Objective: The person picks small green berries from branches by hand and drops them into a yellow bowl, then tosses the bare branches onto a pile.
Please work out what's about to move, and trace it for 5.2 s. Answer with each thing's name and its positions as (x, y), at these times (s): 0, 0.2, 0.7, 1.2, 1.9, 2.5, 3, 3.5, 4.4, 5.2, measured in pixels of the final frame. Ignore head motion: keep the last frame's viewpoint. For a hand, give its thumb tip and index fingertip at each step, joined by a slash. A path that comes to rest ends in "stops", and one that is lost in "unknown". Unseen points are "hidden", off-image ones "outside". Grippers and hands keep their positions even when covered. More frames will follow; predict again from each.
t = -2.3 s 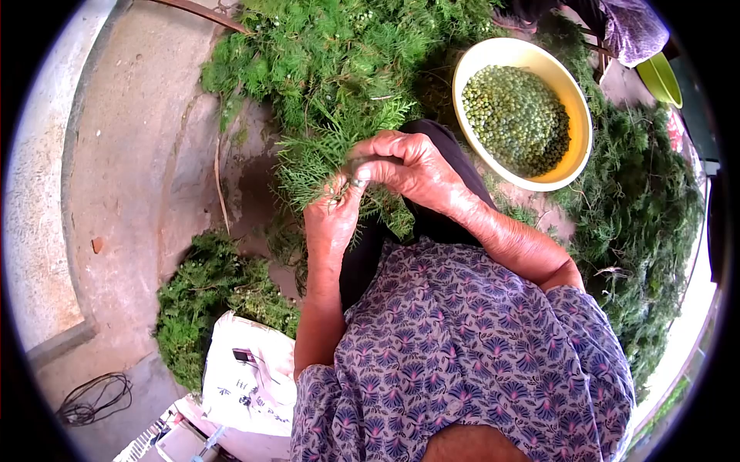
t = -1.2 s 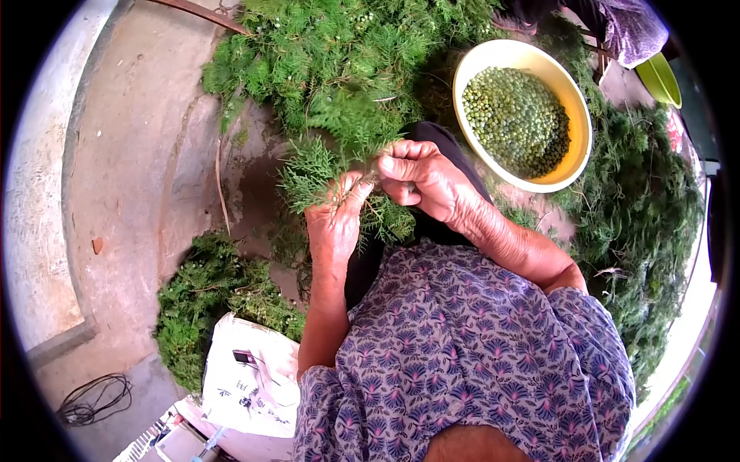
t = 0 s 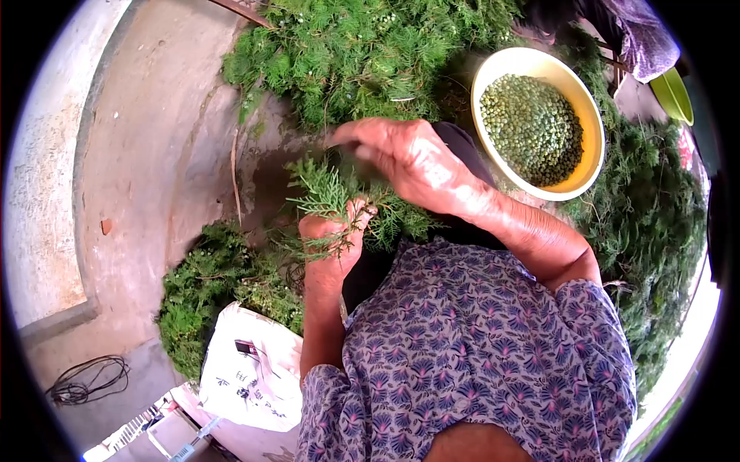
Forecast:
green cypress branch: (353, 208) (350, 207) (352, 209) (350, 203) (289, 182) (216, 206) (290, 176) (363, 115) (570, 59) (281, 99)
left hand: (363, 212)/(358, 206) (366, 215)/(362, 207) (374, 222)/(371, 213) (369, 204)/(362, 196) (243, 181)/(239, 173) (150, 212)/(153, 211) (205, 169)/(211, 158) (236, 151)/(242, 143) (411, 141)/(417, 133) (300, 149)/(331, 132)
right hand: (359, 149)/(338, 140) (375, 168)/(362, 158) (369, 189)/(350, 177) (370, 171)/(371, 157) (550, 96)/(554, 86) (357, 148)/(343, 128) (351, 163)/(341, 162) (453, 133)/(442, 114) (617, 119)/(613, 122) (407, 79)/(391, 91)

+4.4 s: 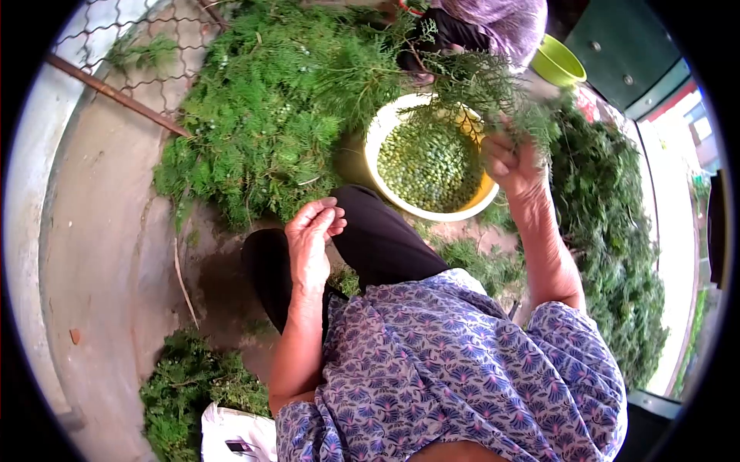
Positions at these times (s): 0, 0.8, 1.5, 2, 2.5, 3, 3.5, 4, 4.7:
green cypress branch: (451, 83) (207, 197) (206, 231) (230, 284) (203, 308) (215, 316) (262, 195) (598, 170) hidden
left hand: (330, 209)/(333, 201) (233, 241)/(257, 220) (211, 301)/(211, 299) (222, 310)/(220, 281) (187, 308)/(185, 295) (172, 316)/(174, 303) (172, 300)/(170, 295) (159, 266)/(160, 262) (176, 197)/(176, 193)
right hand: (507, 117)/(505, 121) (310, 155)/(299, 170) (279, 189)/(275, 212) (267, 303)/(257, 301) (292, 306)/(282, 303) (316, 289)/(310, 287) (344, 160)/(345, 173) (614, 182)/(613, 184) (327, 156)/(325, 156)

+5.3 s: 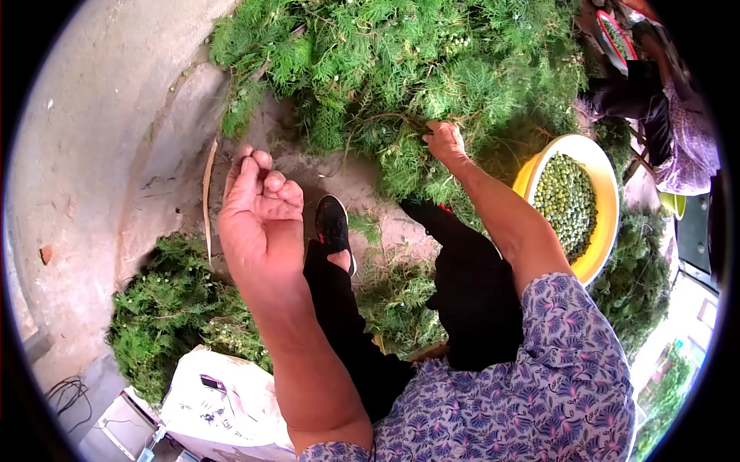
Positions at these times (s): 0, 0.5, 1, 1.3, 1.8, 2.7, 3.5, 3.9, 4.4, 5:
long-stemmed cypress branch: (410, 144) (462, 98) (354, 70) (420, 143) (422, 137) (417, 152) (278, 134) (298, 138) (330, 158) (334, 195)
left hand: (244, 161)/(246, 149) (275, 149)/(270, 136) (372, 183)/(352, 133) (333, 184)/(326, 139) (271, 147)/(266, 116) (374, 136)/(356, 98) (252, 129)/(254, 113) (255, 127)/(261, 119) (321, 147)/(322, 145) (309, 144)/(304, 170)
right hand: (424, 139)/(428, 128) (471, 64)/(483, 59) (393, 63)/(379, 60) (439, 29)/(406, 47) (447, 60)/(408, 51) (354, 81)/(336, 87) (323, 127)/(315, 101) (348, 100)/(371, 94) (308, 176)/(304, 148) (301, 141)/(302, 106)

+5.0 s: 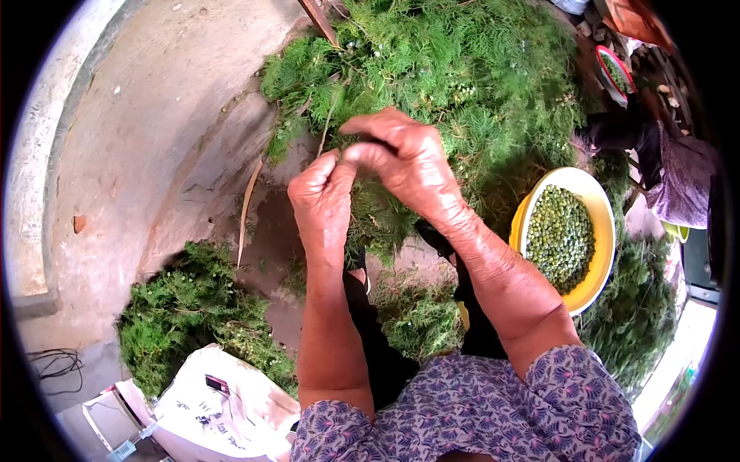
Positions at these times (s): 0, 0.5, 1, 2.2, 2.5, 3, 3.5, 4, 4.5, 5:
long-stemmed cypress branch: (364, 191) (350, 184) (324, 180) (352, 155) (358, 155) (358, 157) (357, 157) (352, 162) (357, 163) (333, 182)
left hand: (352, 157)/(347, 173) (297, 153)/(300, 149) (269, 158)/(273, 159) (364, 160)/(360, 145) (369, 155)/(365, 140) (341, 163)/(344, 151) (361, 156)/(358, 149) (318, 156)/(331, 167) (351, 157)/(354, 154) (261, 159)/(275, 180)
right hand: (350, 152)/(352, 132) (395, 104)/(389, 102) (368, 198)/(357, 159) (361, 138)/(367, 126) (361, 135)/(364, 131) (413, 91)/(395, 107) (363, 139)/(364, 141) (377, 124)/(369, 124) (367, 146)/(367, 146) (443, 84)/(432, 85)

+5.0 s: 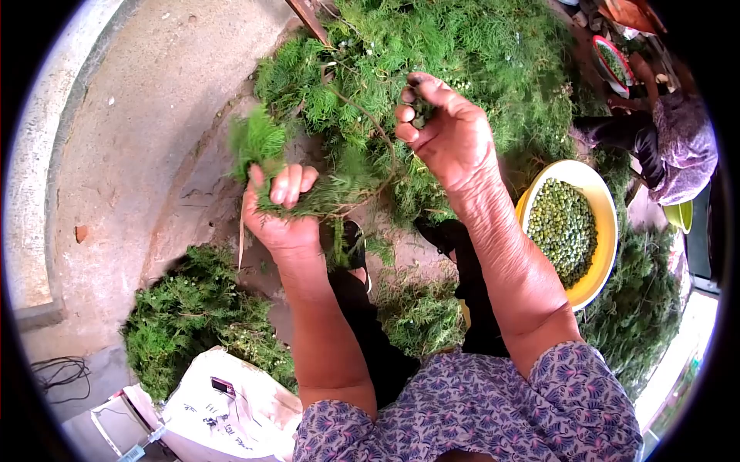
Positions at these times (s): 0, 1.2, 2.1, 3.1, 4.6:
long-stemmed cypress branch: (324, 185) (328, 168) (341, 164) (642, 299) hidden
left hand: (249, 167)/(264, 187) (236, 170)/(263, 148) (265, 163)/(282, 151) (303, 156)/(311, 152) (308, 164)/(318, 160)
right hand: (429, 81)/(418, 83) (405, 101)/(399, 112) (400, 104)/(397, 118) (632, 308)/(629, 316) (458, 187)/(461, 176)

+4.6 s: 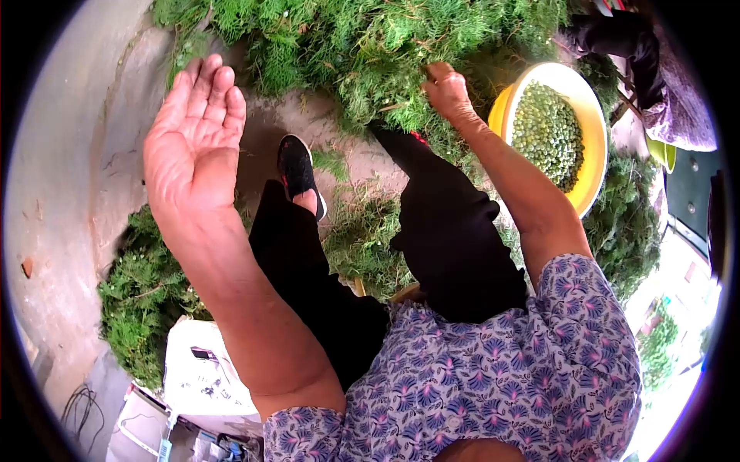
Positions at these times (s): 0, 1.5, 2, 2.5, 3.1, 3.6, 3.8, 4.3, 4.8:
small cypress sprig: (410, 98) (430, 101) (426, 129) (421, 142) (395, 152) (366, 114) (412, 89) (483, 146) hidden
small green berry: hidden (427, 64) (431, 77) (452, 90) (545, 119) hidden hidden hidden hidden
left hand: (179, 77)/(200, 67) (424, 82)/(431, 79) (416, 89)/(414, 76) (429, 102)/(426, 93) (404, 70)/(407, 64) (346, 50)/(360, 46) (379, 42)/(391, 41) (471, 108)/(464, 89) (423, 89)/(423, 85)
right hand: (424, 81)/(427, 68) (470, 81)/(464, 50) (436, 94)/(424, 71) (450, 107)/(447, 85) (545, 125)/(548, 113) (457, 165)/(475, 77) (398, 145)/(398, 53) (486, 155)/(489, 133) (476, 214)/(475, 197)

